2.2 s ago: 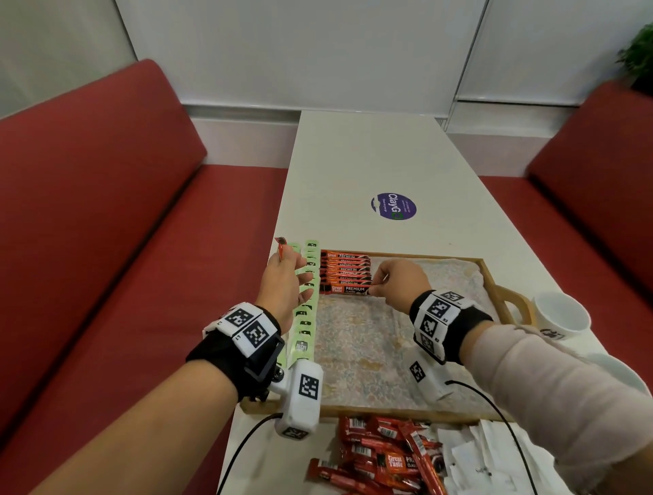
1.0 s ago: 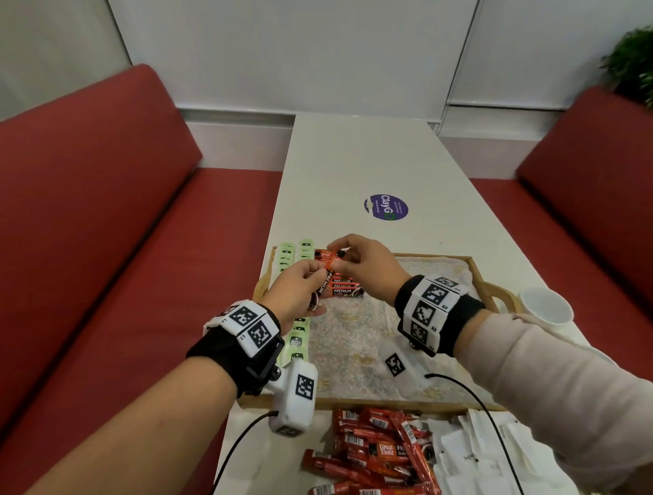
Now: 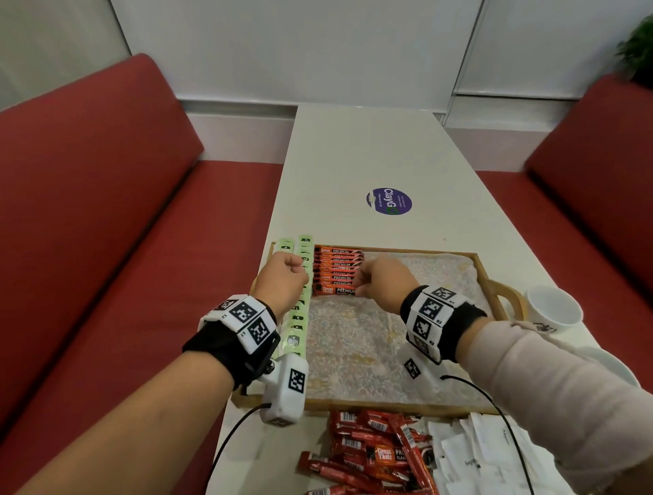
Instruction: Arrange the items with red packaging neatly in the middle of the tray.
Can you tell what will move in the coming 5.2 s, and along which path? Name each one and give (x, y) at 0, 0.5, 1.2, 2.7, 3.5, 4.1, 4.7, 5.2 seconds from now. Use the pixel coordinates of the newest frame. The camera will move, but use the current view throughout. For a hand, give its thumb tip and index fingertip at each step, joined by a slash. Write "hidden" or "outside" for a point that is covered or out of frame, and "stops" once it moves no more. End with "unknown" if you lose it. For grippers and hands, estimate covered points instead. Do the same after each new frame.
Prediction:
pile of red coffee sachets: (374, 452) (374, 452) (374, 452) (370, 486) outside outside outside outside
left hand: (305, 270)/(306, 260) (321, 288)/(329, 293) (326, 294)/(332, 299) outside outside outside/(394, 494) outside outside
right hand: (359, 292)/(356, 289) (356, 295)/(356, 290) (356, 294)/(365, 287) outside/(374, 473) outside/(356, 480) outside outside outside

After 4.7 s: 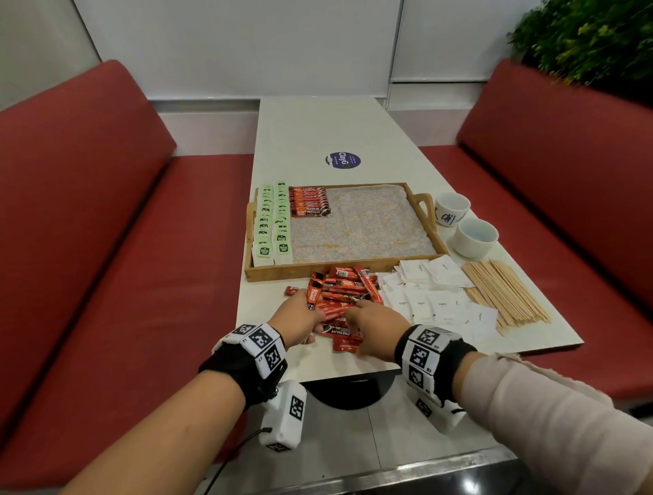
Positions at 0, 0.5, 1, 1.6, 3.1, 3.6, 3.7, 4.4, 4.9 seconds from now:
red coffee stick sachet: hidden hidden hidden hidden (319, 248) (326, 229) (326, 226) (343, 235) (320, 205)
red coffee stick sachet: hidden hidden hidden hidden hidden (304, 267) (307, 263) (321, 258) (293, 232)
red coffee stick sachet: hidden hidden hidden hidden hidden (276, 236) (281, 231) (313, 217) (288, 193)
pile of red coffee sachets: (340, 301) (331, 298) (330, 294) (325, 299) (340, 299) stops
left hand: (322, 308)/(325, 300) (306, 310)/(308, 302) (295, 302)/(294, 297) (291, 289)/(295, 291) (317, 244)/(328, 249) (307, 233)/(302, 235) (315, 230)/(307, 231) (344, 238)/(334, 226) (313, 211)/(306, 201)
right hand: (356, 350)/(348, 329) (335, 336)/(328, 316) (339, 318)/(328, 310) (327, 287)/(321, 279) (323, 263)/(331, 244) (340, 243)/(338, 239) (340, 244)/(339, 239) (343, 210)/(340, 210) (337, 207)/(340, 205)

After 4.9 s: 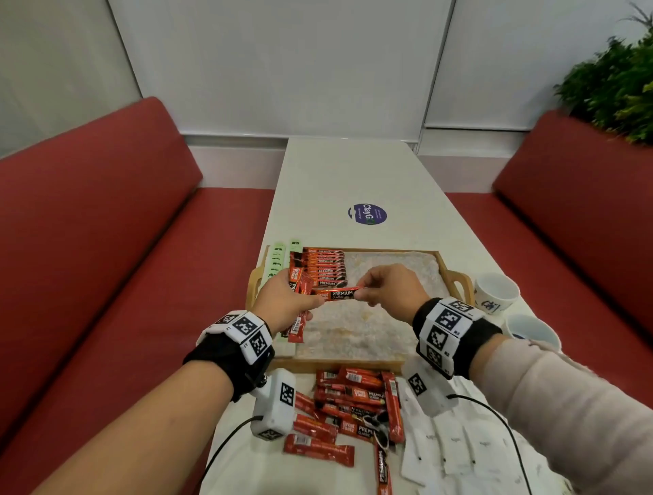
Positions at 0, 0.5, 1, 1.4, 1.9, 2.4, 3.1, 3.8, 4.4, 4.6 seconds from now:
red coffee stick sachet: (333, 294) (324, 285) (321, 290) (321, 291) (320, 290) stops
red coffee stick sachet: (297, 322) (280, 279) (279, 275) (282, 275) (286, 276) (303, 272) (319, 267) (324, 261) (323, 290) (320, 289)
red coffee stick sachet: hidden hidden hidden hidden hidden hidden hidden (292, 265) (282, 259) (281, 258)
red coffee stick sachet: (296, 274) (273, 248) (272, 246) (273, 248) (274, 253) (279, 254) (280, 256) hidden hidden hidden
left hand: (324, 298)/(316, 283) (301, 259)/(290, 254) (300, 257)/(289, 250) (301, 258)/(291, 251) (303, 255)/(297, 254) (312, 238)/(306, 269) (302, 261)/(296, 256) (311, 270)/(304, 264) (302, 261)/(293, 259) (299, 261)/(291, 258)
right hand: (354, 293)/(358, 292) (340, 287)/(343, 284) (337, 290)/(341, 287) (336, 290)/(350, 277) (333, 286)/(347, 281) (296, 298)/(306, 275) (328, 277)/(334, 276) (332, 257)/(336, 254) (343, 291)/(345, 290) (339, 292)/(343, 292)

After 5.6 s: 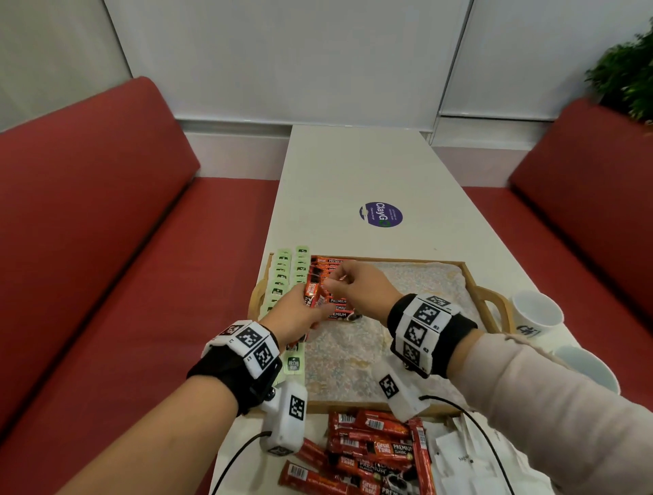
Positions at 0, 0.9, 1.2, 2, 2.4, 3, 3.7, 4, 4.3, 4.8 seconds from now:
red coffee stick sachet: (313, 292) (343, 320) (341, 319) (332, 316) (328, 321) (330, 322) stops
red coffee stick sachet: hidden (303, 277) (305, 278) (276, 274) (279, 276) (287, 294) (332, 301) (335, 312) (331, 328) (329, 329)
red coffee stick sachet: hidden hidden hidden hidden hidden hidden (300, 283) (285, 275) (286, 278) (286, 282)
left hand: (336, 303)/(331, 296) (334, 289)/(319, 269) (331, 293)/(321, 269) (302, 278)/(293, 270) (298, 278)/(295, 273) (297, 280)/(300, 277) (319, 286)/(327, 280) (293, 276)/(305, 279) (291, 276)/(304, 280) (290, 281)/(304, 280)
right hand: (323, 281)/(329, 285) (331, 283)/(344, 276) (323, 287)/(345, 280) (353, 328)/(352, 320) (348, 322)/(346, 317) (310, 321)/(331, 307) (345, 315)/(347, 313) (355, 323)/(357, 315) (353, 330)/(351, 325) (348, 326)/(352, 319)

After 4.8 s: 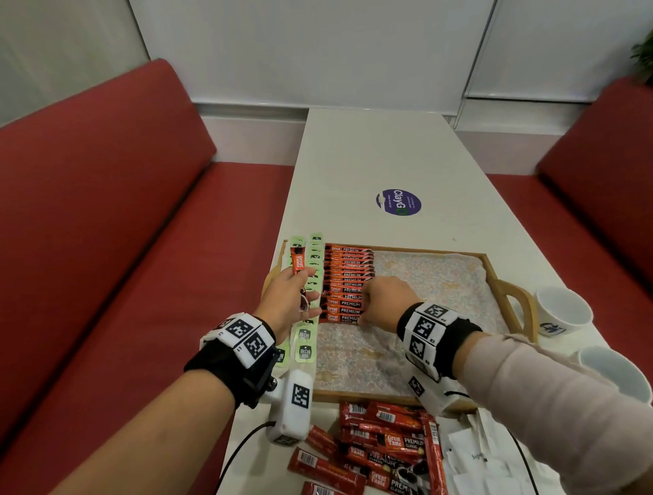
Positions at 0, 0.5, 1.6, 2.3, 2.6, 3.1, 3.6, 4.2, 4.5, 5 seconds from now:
red coffee stick sachet: (299, 269) (311, 276) (343, 325) (346, 326) stops
pile of red coffee sachets: (377, 447) (377, 447) (377, 447) (377, 447) (377, 447) (377, 447) (367, 433) (374, 426) (376, 425) (395, 429)
left hand: (303, 269)/(317, 268) (314, 277)/(319, 269) (329, 308)/(333, 300) (341, 318)/(340, 310) (341, 344)/(341, 337) (324, 401)/(335, 393) outside/(332, 411) outside/(319, 444) outside/(315, 462) outside
right hand: (361, 317)/(366, 309) (336, 308)/(352, 299) (372, 329)/(370, 321) (367, 325)/(381, 311) (368, 350)/(384, 340) (350, 453)/(357, 422) outside/(347, 460) outside/(338, 468) outside/(328, 481) outside/(337, 472)

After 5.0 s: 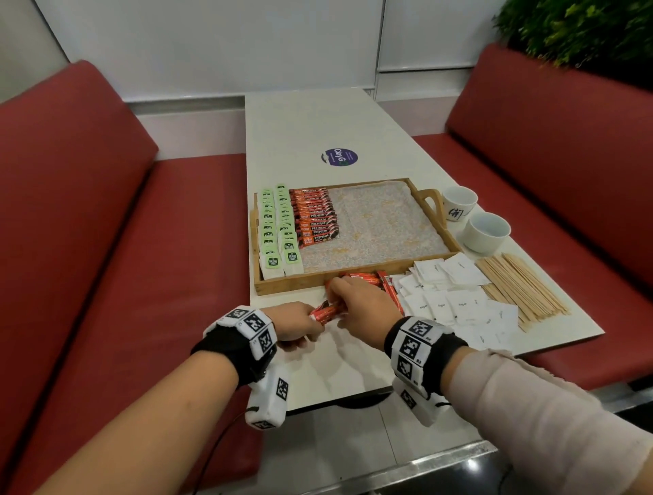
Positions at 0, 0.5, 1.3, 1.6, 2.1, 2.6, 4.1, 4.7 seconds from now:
red coffee stick sachet: (328, 312) (322, 295) (338, 253) (341, 244) (326, 237) (320, 241) hidden (320, 239)
red coffee stick sachet: hidden hidden (302, 238) (303, 230) (283, 217) (301, 226) (322, 234) (320, 242)
red coffee stick sachet: hidden hidden (296, 237) (297, 229) (277, 216) (296, 225) (291, 219) (291, 218)
pile of red coffee sachets: (365, 294) (362, 307) stops
left hand: (317, 333)/(319, 330) (319, 337)/(315, 321) (319, 249)/(315, 244) (320, 237)/(313, 235) (291, 225)/(291, 225) (305, 237)/(302, 240) (303, 237)/(298, 227) (301, 237)/(297, 227)
right hand: (339, 320)/(331, 301) (340, 286)/(332, 285) (356, 254)/(353, 251) (360, 241)/(360, 241) (346, 231)/(347, 232) (337, 234)/(335, 235) (335, 231)/(336, 227) (339, 242)/(338, 238)

